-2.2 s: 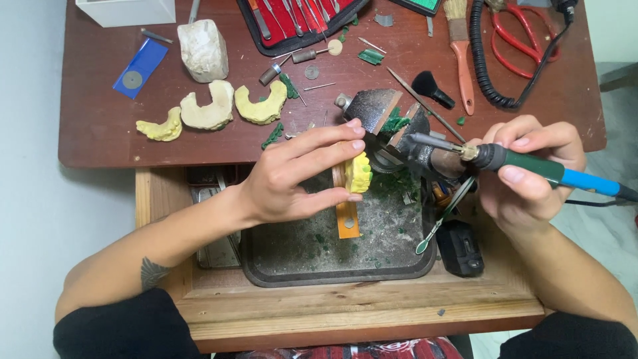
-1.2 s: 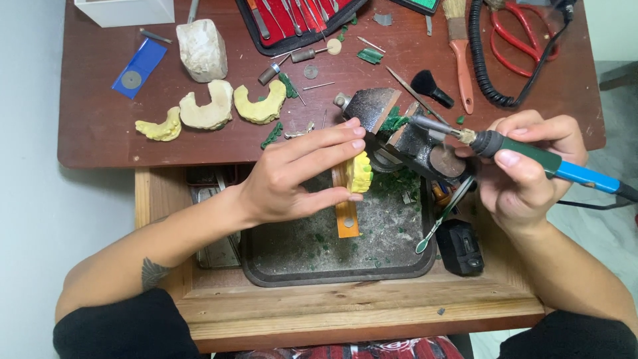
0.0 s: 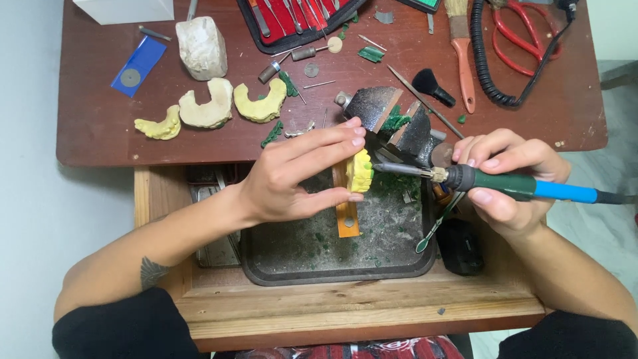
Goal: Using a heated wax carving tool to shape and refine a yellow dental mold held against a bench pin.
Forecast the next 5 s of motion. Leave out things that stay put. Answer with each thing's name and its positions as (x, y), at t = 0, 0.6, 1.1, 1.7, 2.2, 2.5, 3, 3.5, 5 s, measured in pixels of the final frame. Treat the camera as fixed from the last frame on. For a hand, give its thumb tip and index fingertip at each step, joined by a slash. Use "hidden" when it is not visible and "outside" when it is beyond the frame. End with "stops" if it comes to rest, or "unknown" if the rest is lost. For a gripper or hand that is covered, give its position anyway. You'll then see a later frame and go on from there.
green and blue heated wax carving tool: (504, 184) (503, 183) (505, 183) (504, 183) (503, 184) (502, 183) (505, 183) (504, 183) (536, 148)
right hand: (472, 193)/(491, 170) (470, 193)/(489, 170) (474, 193)/(492, 170) (474, 193)/(491, 170) (472, 193)/(489, 170) (469, 192)/(489, 170) (473, 191)/(491, 170) (472, 192)/(491, 171) (506, 152)/(523, 131)

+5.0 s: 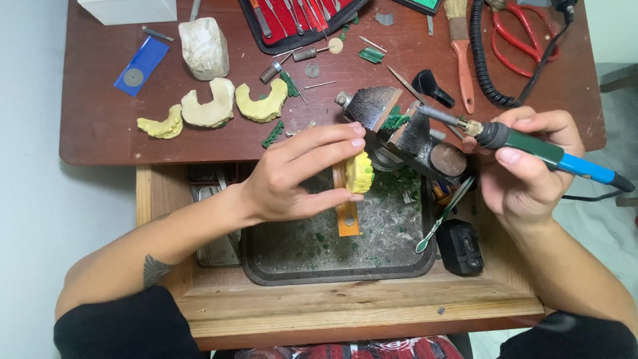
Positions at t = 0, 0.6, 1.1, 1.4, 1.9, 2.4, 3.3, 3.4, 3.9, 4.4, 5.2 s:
green and blue heated wax carving tool: (534, 148) (532, 152) (532, 152) (531, 152) (536, 157) (503, 179) stops
right hand: (504, 151)/(521, 131) (504, 154)/(522, 136) (505, 154)/(523, 137) (505, 153)/(521, 137) (509, 160)/(525, 139) (470, 192)/(488, 168) stops

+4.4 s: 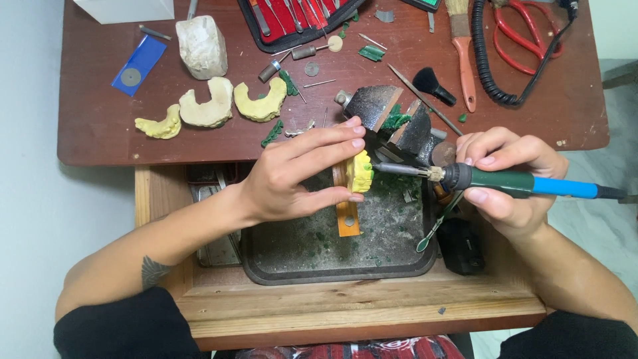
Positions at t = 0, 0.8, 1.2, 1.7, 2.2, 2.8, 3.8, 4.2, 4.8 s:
green and blue heated wax carving tool: (501, 182) (504, 179) (502, 180) (500, 178) (502, 179) (504, 180) (534, 157) (530, 156) (535, 161)
right hand: (467, 191)/(487, 169) (471, 190)/(489, 168) (467, 190)/(487, 168) (466, 188)/(486, 166) (468, 190)/(488, 168) (470, 190)/(489, 168) (507, 158)/(526, 141) (502, 158)/(524, 142) (508, 161)/(528, 143)

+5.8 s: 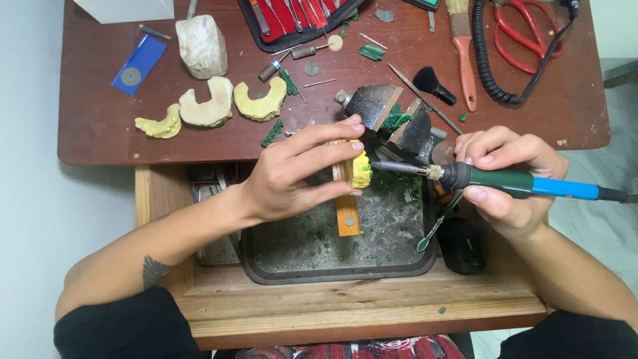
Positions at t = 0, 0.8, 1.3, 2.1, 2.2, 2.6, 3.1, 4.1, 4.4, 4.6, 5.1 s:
yellow dental mold with green wax: (360, 168) (360, 168) (360, 168) (360, 167) (360, 167) (360, 167) (360, 167) (345, 168) (348, 167) (355, 162) (350, 160)
green and blue heated wax carving tool: (500, 181) (501, 180) (501, 180) (502, 180) (500, 181) (499, 180) (502, 181) (532, 162) stops
left hand: (354, 188)/(359, 149) (356, 188)/(358, 148) (357, 188)/(359, 149) (357, 189)/(359, 148) (357, 189)/(359, 148) (356, 188)/(359, 147) (356, 188)/(358, 149) (349, 185)/(342, 164) (345, 173)/(347, 160) (341, 175)/(353, 165) (345, 168)/(350, 154)
right hand: (468, 189)/(486, 168) (468, 189)/(487, 167) (467, 189)/(488, 168) (467, 188)/(489, 166) (465, 189)/(485, 167) (465, 188)/(485, 166) (469, 190)/(489, 168) (504, 163)/(525, 145) (502, 160)/(525, 143) stops

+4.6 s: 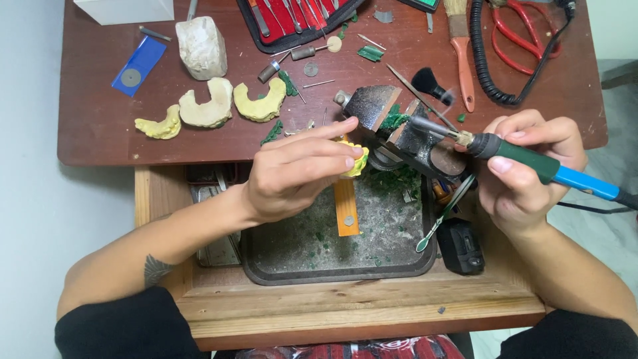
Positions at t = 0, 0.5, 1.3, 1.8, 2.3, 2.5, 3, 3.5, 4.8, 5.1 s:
green and blue heated wax carving tool: (526, 160) (525, 159) (512, 179) (497, 181) stops
right hand: (497, 161)/(520, 145) (497, 160)/(520, 144) (477, 186)/(496, 163) (463, 193)/(483, 169) stops

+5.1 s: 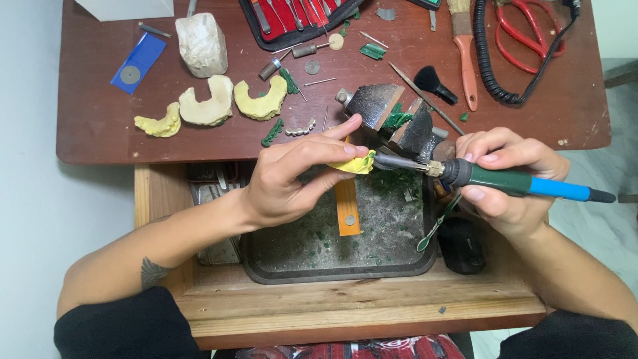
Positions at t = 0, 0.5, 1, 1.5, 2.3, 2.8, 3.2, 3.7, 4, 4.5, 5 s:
green and blue heated wax carving tool: (500, 179) (500, 180) (501, 180) (500, 181) (500, 179) (501, 179) (502, 180) (507, 174) (531, 156) (534, 149) (531, 153)
left hand: (352, 175)/(354, 156) (352, 174)/(355, 154) (351, 174)/(353, 154) (351, 174)/(353, 154) (352, 174)/(354, 154) (350, 173)/(353, 153) (351, 173)/(353, 153) (352, 175)/(352, 156) (351, 183)/(343, 169) (343, 186)/(331, 164) (345, 199)/(318, 183)
right hand: (465, 191)/(488, 167) (464, 191)/(487, 167) (465, 191)/(488, 166) (463, 191)/(487, 168) (464, 191)/(488, 167) (466, 192)/(489, 167) (466, 192)/(488, 168) (473, 185)/(494, 157) (512, 161)/(507, 137) (517, 151)/(525, 131) (505, 163)/(520, 134)

